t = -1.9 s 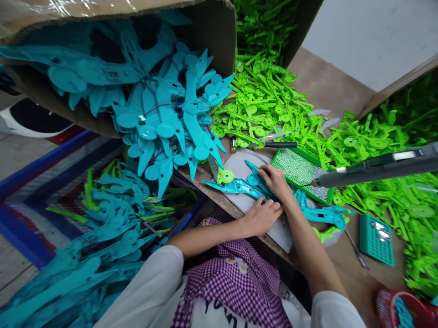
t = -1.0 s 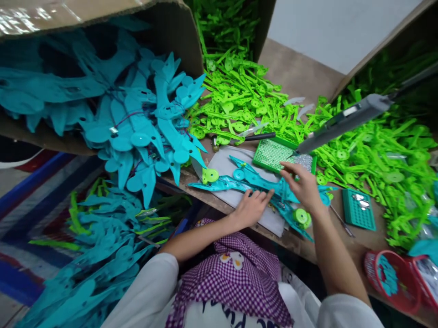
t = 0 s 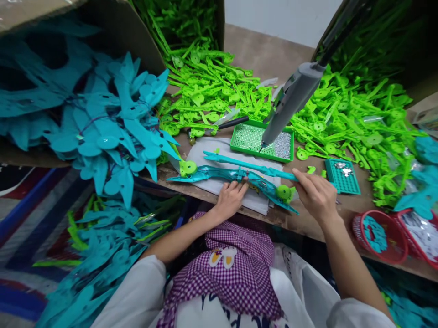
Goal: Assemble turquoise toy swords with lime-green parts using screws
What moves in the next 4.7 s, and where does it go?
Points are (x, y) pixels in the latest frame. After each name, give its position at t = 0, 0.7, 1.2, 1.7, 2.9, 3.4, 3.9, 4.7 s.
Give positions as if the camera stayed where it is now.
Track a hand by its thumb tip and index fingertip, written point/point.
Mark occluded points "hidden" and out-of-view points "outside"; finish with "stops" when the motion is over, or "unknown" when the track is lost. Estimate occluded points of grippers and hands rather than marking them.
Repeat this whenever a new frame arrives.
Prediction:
turquoise toy sword shell: (259, 169) (256, 174) (245, 176) (247, 176) (245, 176) (250, 176) stops
left hand: (241, 192)/(249, 181) (246, 195)/(256, 184) (247, 199)/(262, 183) (250, 196)/(261, 182) (245, 212)/(255, 200) (229, 178)/(233, 167) (231, 178)/(233, 169) (233, 180)/(237, 168)
right hand: (294, 182)/(289, 169) (275, 175)/(269, 164) (260, 173)/(254, 166) (260, 173)/(254, 165) (270, 187)/(263, 177) (274, 189)/(268, 179) (291, 197)/(290, 180) (266, 184)/(261, 172)

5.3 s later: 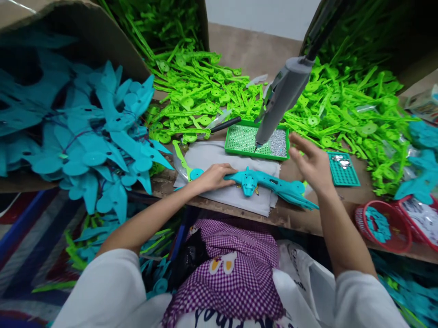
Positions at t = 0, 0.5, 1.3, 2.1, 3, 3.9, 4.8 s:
gray electric screwdriver: (283, 100) (268, 98) (265, 109) (274, 107) (270, 109) (270, 109) (273, 135)
right hand: (287, 154)/(286, 134) (247, 107)/(249, 102) (250, 109)/(249, 117) (263, 105)/(259, 114) (259, 105)/(257, 114) (258, 108)/(256, 115) (260, 141)/(252, 143)

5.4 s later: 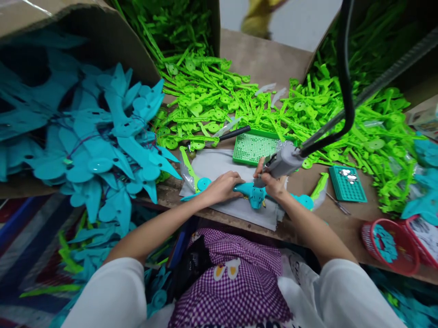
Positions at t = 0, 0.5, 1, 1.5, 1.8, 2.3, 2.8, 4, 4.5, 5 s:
gray electric screwdriver: (281, 162) (296, 124) (291, 127) (328, 129) (340, 166) (321, 179) (300, 189) (296, 171) (303, 164) (311, 156)
left hand: (243, 195)/(248, 185) (244, 195)/(247, 185) (244, 195)/(247, 185) (244, 195)/(248, 182) (245, 195)/(249, 183) (245, 195)/(249, 183) (245, 195)/(250, 184) (247, 198)/(249, 188) (248, 202)/(250, 195) (247, 199)/(247, 187)
right hand: (262, 171)/(259, 171) (283, 123)/(277, 128) (278, 129)/(273, 131) (313, 131)/(301, 132) (326, 174)/(298, 166) (303, 191)/(281, 181) (276, 202)/(270, 195) (284, 171)/(288, 164) unknown

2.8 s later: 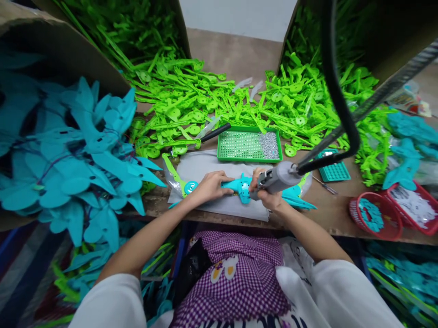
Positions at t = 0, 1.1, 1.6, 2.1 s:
gray electric screwdriver: (277, 178) (269, 161) (275, 153) (281, 144)
left hand: (233, 192)/(236, 181) (235, 195)/(236, 185) (236, 198)/(237, 192) (235, 196)/(235, 184)
right hand: (255, 194)/(251, 188) (258, 162)/(262, 155) unknown

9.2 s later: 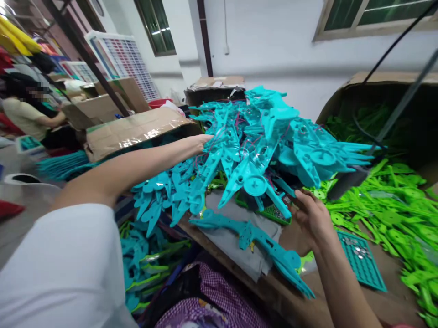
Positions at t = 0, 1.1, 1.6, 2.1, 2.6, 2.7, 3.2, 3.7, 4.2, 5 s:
right hand: (295, 190)/(298, 193) (270, 164)/(275, 168) (270, 159)/(275, 165) (251, 178)/(257, 175) (225, 200)/(222, 194) (241, 226)/(240, 219) (279, 262)/(279, 247) (299, 277)/(301, 260) (312, 260)/(318, 266) (307, 265)/(308, 262)

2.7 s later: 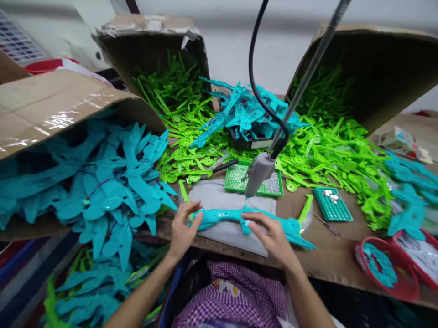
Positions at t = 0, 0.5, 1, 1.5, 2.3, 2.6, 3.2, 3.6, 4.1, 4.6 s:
turquoise toy sword shell: (245, 218) (245, 218) (242, 216) (241, 215) (239, 222) (241, 222) (240, 222) (249, 222) (258, 222) (262, 225)
left hand: (203, 211)/(201, 200) (279, 217)/(284, 210) (273, 230)/(281, 217) (287, 240)/(295, 220) (305, 237)/(289, 234) (303, 238)/(290, 236) (302, 238)/(287, 234) (297, 240)/(287, 235) (304, 239)/(298, 233) (237, 252)/(241, 247)
right hand: (250, 222)/(245, 214) (284, 235)/(281, 222) (304, 241)/(302, 226) (307, 221)/(310, 223) (311, 230)/(308, 225) (305, 230)/(303, 228) (302, 229)/(299, 224) (299, 234)/(299, 227) (301, 234)/(305, 231) (297, 232)/(304, 228)

